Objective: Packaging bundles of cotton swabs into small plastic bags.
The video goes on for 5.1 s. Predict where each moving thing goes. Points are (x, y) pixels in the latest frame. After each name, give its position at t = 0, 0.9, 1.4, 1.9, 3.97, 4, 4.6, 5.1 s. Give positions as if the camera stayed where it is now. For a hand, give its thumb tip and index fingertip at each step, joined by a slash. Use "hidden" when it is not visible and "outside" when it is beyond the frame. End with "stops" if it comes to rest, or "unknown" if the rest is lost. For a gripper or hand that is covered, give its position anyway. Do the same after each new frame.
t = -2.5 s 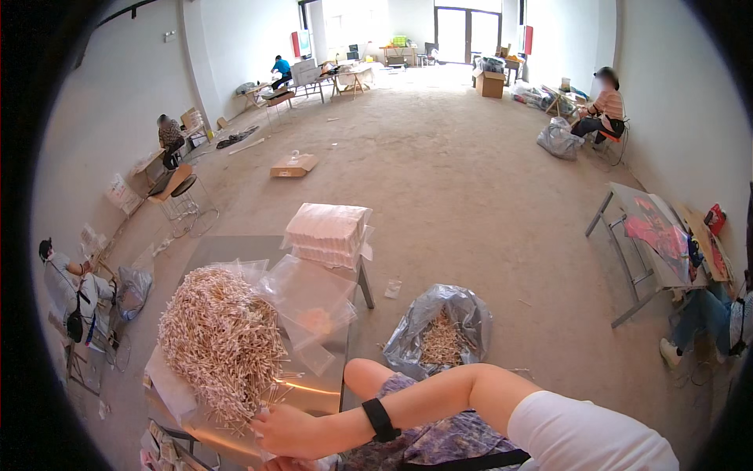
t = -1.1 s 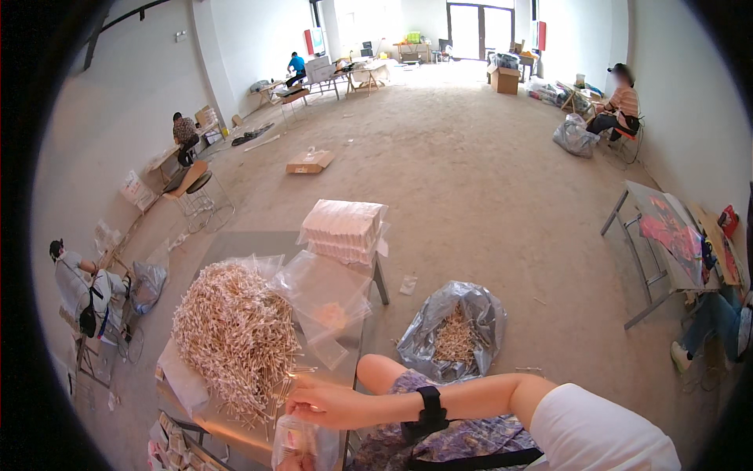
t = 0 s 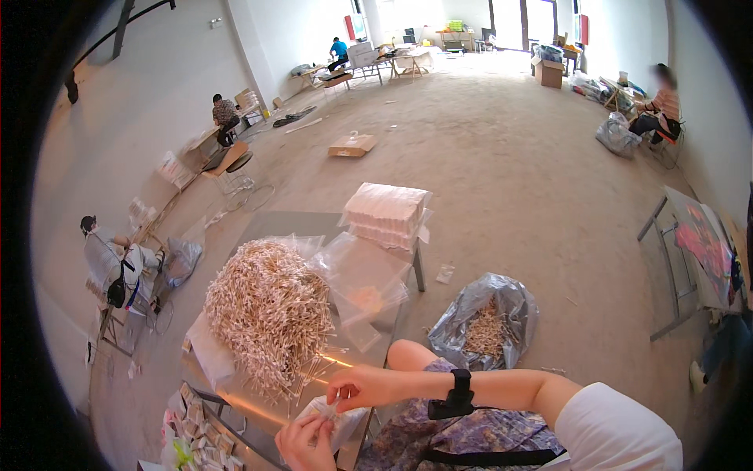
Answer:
left hand: (326, 423)/(319, 418) (334, 410)/(326, 407) (334, 418)/(328, 416) (336, 425)/(328, 424) (343, 418)/(332, 418) (342, 419)/(332, 420) (330, 431)/(324, 433) (333, 437)/(322, 431)

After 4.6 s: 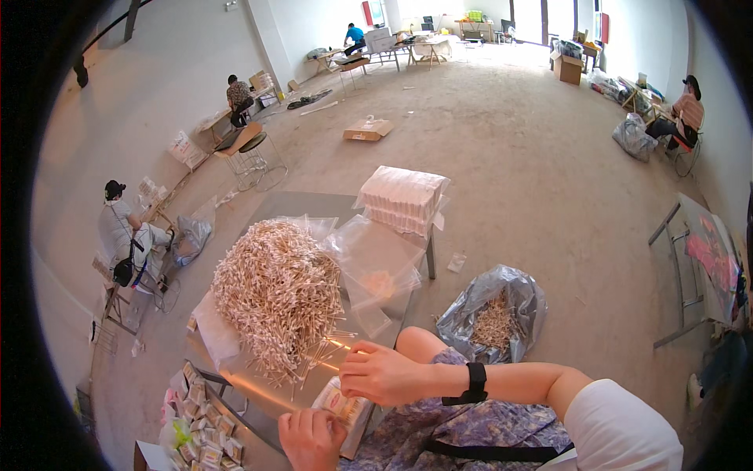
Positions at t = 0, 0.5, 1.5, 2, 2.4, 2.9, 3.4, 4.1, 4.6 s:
clear bag filled with cotton swab packs: (341, 407) (342, 408) (340, 408) (339, 413) (337, 415) (336, 412) (338, 412) (331, 394) (341, 396)
left hand: (335, 418)/(329, 420) (337, 424)/(326, 417) (344, 415)/(335, 413) (330, 424)/(326, 423) (321, 434)/(317, 437) (316, 448)/(310, 448) (311, 456)/(306, 455) (318, 414)/(317, 418) (317, 437)/(318, 435)
right hand: (348, 396)/(351, 390) (349, 397)/(353, 388) (354, 406)/(344, 402) (356, 404)/(340, 400) (354, 403)/(340, 400) (354, 400)/(342, 397) (354, 399)/(343, 397) (366, 369)/(358, 359) (365, 363)/(362, 346)

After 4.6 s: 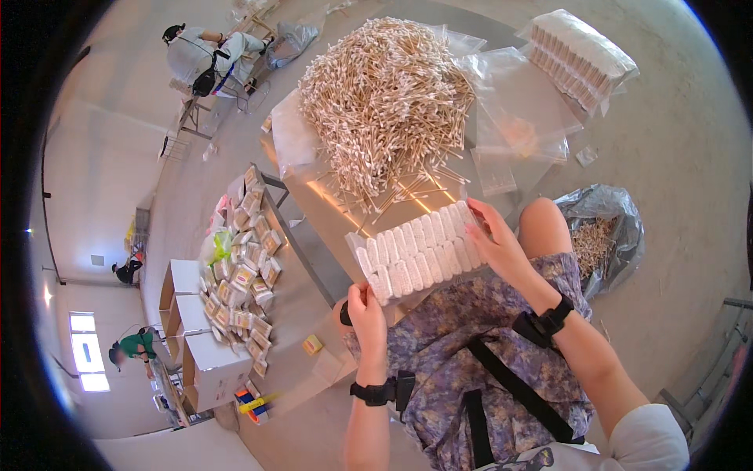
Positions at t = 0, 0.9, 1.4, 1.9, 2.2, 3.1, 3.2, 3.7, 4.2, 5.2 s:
clear bag filled with cotton swab packs: (418, 251) (414, 243) (403, 249) (417, 244) (414, 248) (418, 250) (421, 251) (419, 247) (418, 240) (401, 246)
left hand: (368, 286)/(370, 283) (435, 253)/(407, 221) (473, 256)/(432, 213) (420, 278)/(359, 238) (411, 316)/(356, 249) (379, 286)/(371, 250) (364, 278)/(350, 252) (448, 293)/(398, 255) (436, 256)/(386, 230) (383, 249)/(379, 251)
right hand: (466, 225)/(469, 201) (446, 202)/(442, 187) (442, 202)/(439, 183) (446, 198)/(441, 182) (445, 197)/(439, 182) (446, 195)/(440, 183) (446, 195)/(441, 182) (448, 195)/(442, 184) (446, 193)/(440, 182) (425, 271)/(410, 175)

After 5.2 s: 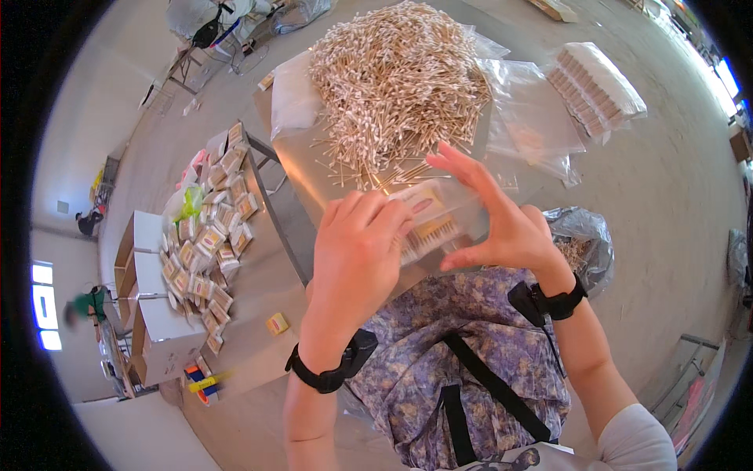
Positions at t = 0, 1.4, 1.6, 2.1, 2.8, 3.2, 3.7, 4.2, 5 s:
clear bag filled with cotton swab packs: (424, 221) (436, 233) (439, 219) (434, 216) (448, 214) (489, 231) (573, 150) (557, 112) (555, 109)
left hand: (402, 222)/(397, 223) (496, 282)/(471, 234) (464, 263)/(460, 229) (447, 247)/(422, 198) (411, 245)/(400, 238) (429, 314)/(433, 308) (417, 303)/(419, 301) (419, 306)/(420, 303) (424, 305)/(425, 300)
right hand: (443, 252)/(447, 150) (498, 218)/(494, 203) (501, 187)/(501, 166) (451, 219)/(454, 179) (468, 243)/(463, 246) (499, 258)/(490, 246) (599, 162)/(586, 154) (534, 156)/(529, 132) (544, 92)/(535, 84)

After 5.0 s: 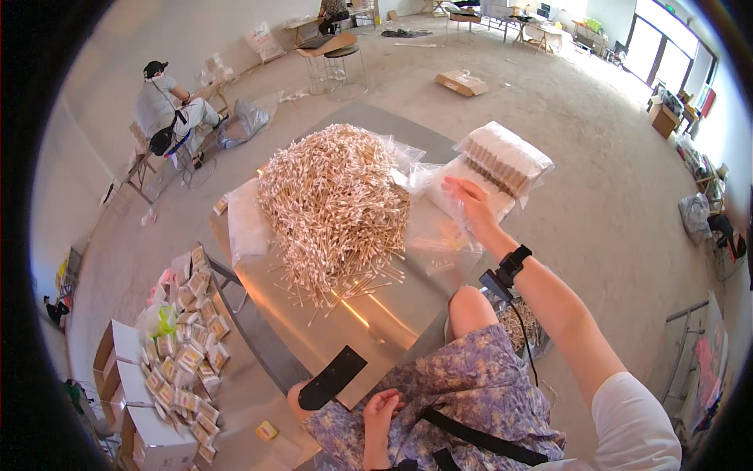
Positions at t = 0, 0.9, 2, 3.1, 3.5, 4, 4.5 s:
clear plastic zip bag: (445, 214) (445, 464) (397, 469) (318, 467) outside outside outside
left hand: (395, 396)/(395, 392) (411, 452)/(397, 431) outside/(392, 463) (358, 470)/outside outside outside outside
right hand: (453, 188)/(444, 183) outside outside (366, 454)/(368, 448) (334, 459)/(319, 460) (289, 444)/(264, 442) (229, 382)/(222, 356)

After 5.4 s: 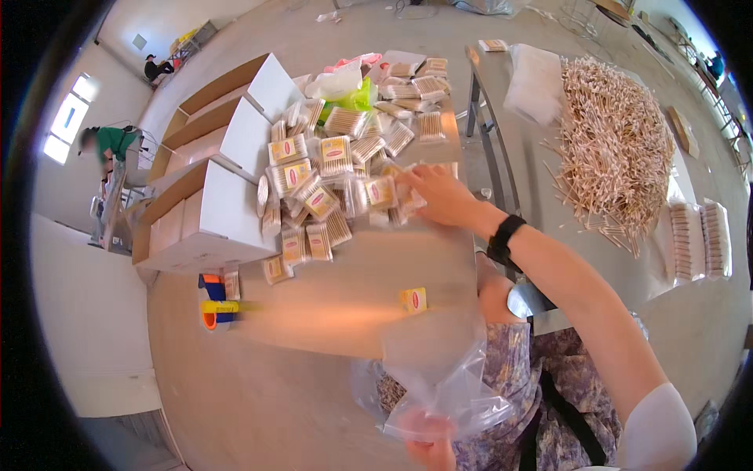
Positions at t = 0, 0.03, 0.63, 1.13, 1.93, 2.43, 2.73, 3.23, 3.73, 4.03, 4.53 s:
clear plastic zip bag: (445, 379) (446, 380) (442, 385) (457, 376) (460, 367) (459, 365) (456, 368) (467, 360) (483, 370) (490, 374) (506, 409)
bunch of small cotton swab packs: (442, 197) (442, 199) (445, 226) (459, 209) (449, 219) (417, 192) (404, 197) (528, 369) (547, 423) (552, 419) (555, 465)
small cotton swab pack with yellow label: (379, 192) (376, 202) (359, 261) stops
small cotton swab pack with yellow label: (412, 203) (412, 212) (414, 278) stops
left hand: (438, 425)/(420, 416) (440, 425)/(422, 416) (446, 427)/(419, 416) (470, 416)/(441, 400) (479, 407)/(450, 391) (475, 408)/(451, 392) (469, 412)/(449, 399) (478, 401)/(470, 392) (497, 413)/(496, 402) (524, 415)/(522, 402) (516, 431)/(512, 430)
right hand: (415, 214)/(397, 173) (418, 222)/(397, 183) (447, 244)/(441, 195) (459, 227)/(471, 208) (438, 237)/(444, 222) (436, 205)/(429, 183) (414, 207)/(410, 184) (525, 385)/(506, 358) (540, 429)/(542, 403) (528, 436)/(551, 392) (545, 467)/(549, 449)

